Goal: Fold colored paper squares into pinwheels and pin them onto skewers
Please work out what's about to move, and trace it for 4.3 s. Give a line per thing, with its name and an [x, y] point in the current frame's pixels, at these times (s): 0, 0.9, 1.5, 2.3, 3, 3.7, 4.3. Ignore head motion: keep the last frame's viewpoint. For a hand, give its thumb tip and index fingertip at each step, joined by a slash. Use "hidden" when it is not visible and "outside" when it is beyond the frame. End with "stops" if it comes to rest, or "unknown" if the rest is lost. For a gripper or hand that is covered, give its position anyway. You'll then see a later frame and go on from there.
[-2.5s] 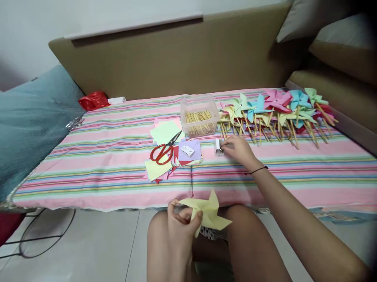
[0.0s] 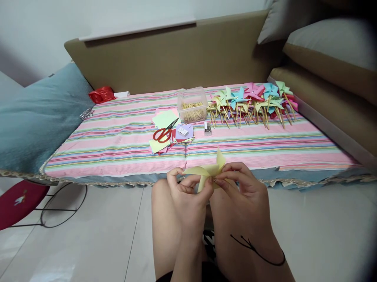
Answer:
yellow paper pinwheel: [210, 172] [212, 174] [215, 179] [215, 181] [215, 175] [196, 174] [186, 167]
left hand: [210, 177]/[186, 173] [208, 178]/[183, 172] [211, 180]/[186, 171] [210, 182]/[186, 176] [211, 176]/[192, 167] [192, 172]/[180, 167] [183, 163]/[173, 163]
right hand: [217, 178]/[217, 179] [214, 178]/[231, 157] [216, 182]/[236, 153] [216, 180]/[236, 157] [219, 178]/[235, 153] [208, 167]/[211, 148] [192, 104]/[191, 106]

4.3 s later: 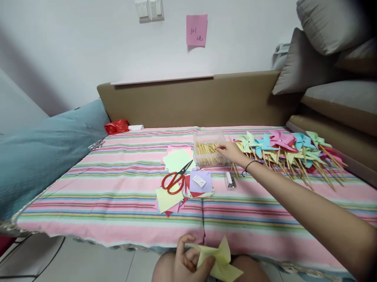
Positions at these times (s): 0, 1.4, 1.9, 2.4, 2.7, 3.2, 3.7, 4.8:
yellow paper pinwheel: [217, 259] hidden outside hidden hidden hidden hidden hidden
wooden skewer: hidden [243, 168] outside hidden hidden hidden hidden hidden
right hand: [216, 150]/[215, 151] [243, 169]/[238, 174] outside unknown

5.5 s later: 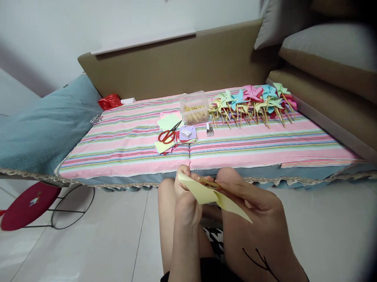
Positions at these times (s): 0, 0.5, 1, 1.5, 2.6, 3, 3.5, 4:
yellow paper pinwheel: [211, 196] [205, 199] [201, 207] [203, 203] [188, 189] [190, 184] [192, 178] [204, 151]
wooden skewer: [220, 189] [223, 196] [225, 202] [225, 202] [215, 186] [214, 183] [214, 179] [221, 170]
left hand: [199, 183]/[188, 178] [195, 180]/[188, 177] [181, 192]/[181, 169] [188, 185]/[179, 168] [172, 163]/[177, 159] [175, 161]/[177, 153] [179, 157]/[183, 151] [199, 141]/[190, 142]
right hand: [220, 193]/[217, 183] [220, 196]/[214, 187] [218, 202]/[210, 192] [217, 200]/[207, 189] [234, 192]/[236, 193] [233, 186]/[235, 187] [229, 180]/[232, 182] [224, 170]/[224, 172]

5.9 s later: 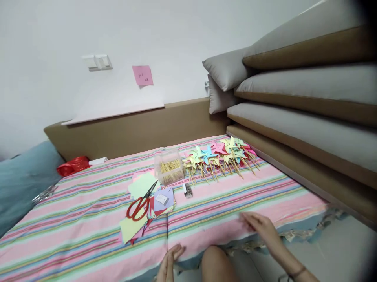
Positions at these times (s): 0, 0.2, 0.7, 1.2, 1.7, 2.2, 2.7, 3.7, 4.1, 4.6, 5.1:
purple paper square: [164, 199] [164, 199] [164, 199] [164, 199] [165, 201] [120, 222] [160, 256] outside outside outside [194, 242]
small white labeled box: [161, 199] [161, 199] [161, 199] [164, 202] [172, 189] [163, 203] [165, 200] stops
right hand: [243, 213]/[240, 215] [227, 270]/[221, 257] [176, 240]/[172, 238] [166, 205]/[165, 198] [170, 191]/[178, 184] [161, 205]/[163, 200] [170, 245]/[178, 252] outside outside outside [213, 263]/[207, 260]

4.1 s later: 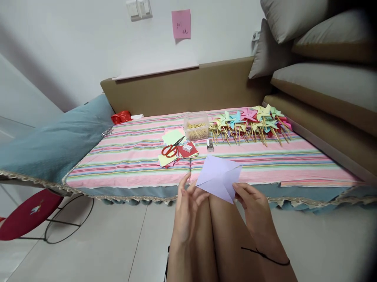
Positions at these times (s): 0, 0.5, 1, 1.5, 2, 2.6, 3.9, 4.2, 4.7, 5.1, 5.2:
purple paper square: [219, 178] [213, 176] [212, 163] [207, 138] [211, 134] [209, 144] [210, 152] stops
left hand: [185, 186]/[191, 173] [211, 181]/[212, 172] unknown
right hand: [233, 184]/[233, 191] [232, 185]/[234, 182] [225, 172]/[220, 171] [212, 137]/[211, 139] [211, 133]/[212, 134] [210, 138]/[211, 140] [210, 147]/[215, 139] [211, 144]/[216, 138] stops

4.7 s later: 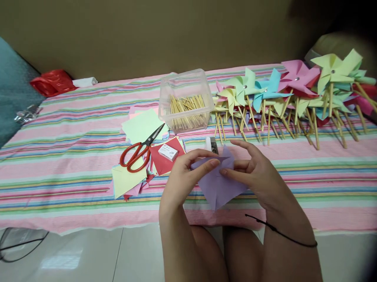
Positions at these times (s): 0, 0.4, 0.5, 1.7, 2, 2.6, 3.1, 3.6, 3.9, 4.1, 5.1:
purple paper square: [219, 179] [221, 178] [221, 179] [219, 163] [218, 164] [217, 163] [220, 160] [219, 158] [219, 159] [222, 156] [223, 152]
left hand: [219, 159]/[220, 157] [222, 164]/[221, 162] [220, 164]/[219, 161] [223, 150]/[200, 136] [219, 148]/[196, 135] [219, 152]/[198, 136] [223, 156]/[203, 140] [222, 153]/[198, 140] [223, 155]/[200, 140] [220, 150]/[201, 140] [213, 153]/[204, 143]
right hand: [222, 168]/[230, 142] [223, 168]/[230, 142] [223, 168]/[230, 142] [225, 154]/[240, 137] [222, 155]/[238, 135] [223, 156]/[237, 135] [225, 153]/[243, 135] [224, 153]/[241, 133] [224, 154]/[241, 135] [227, 151]/[244, 136] [226, 147]/[240, 133]

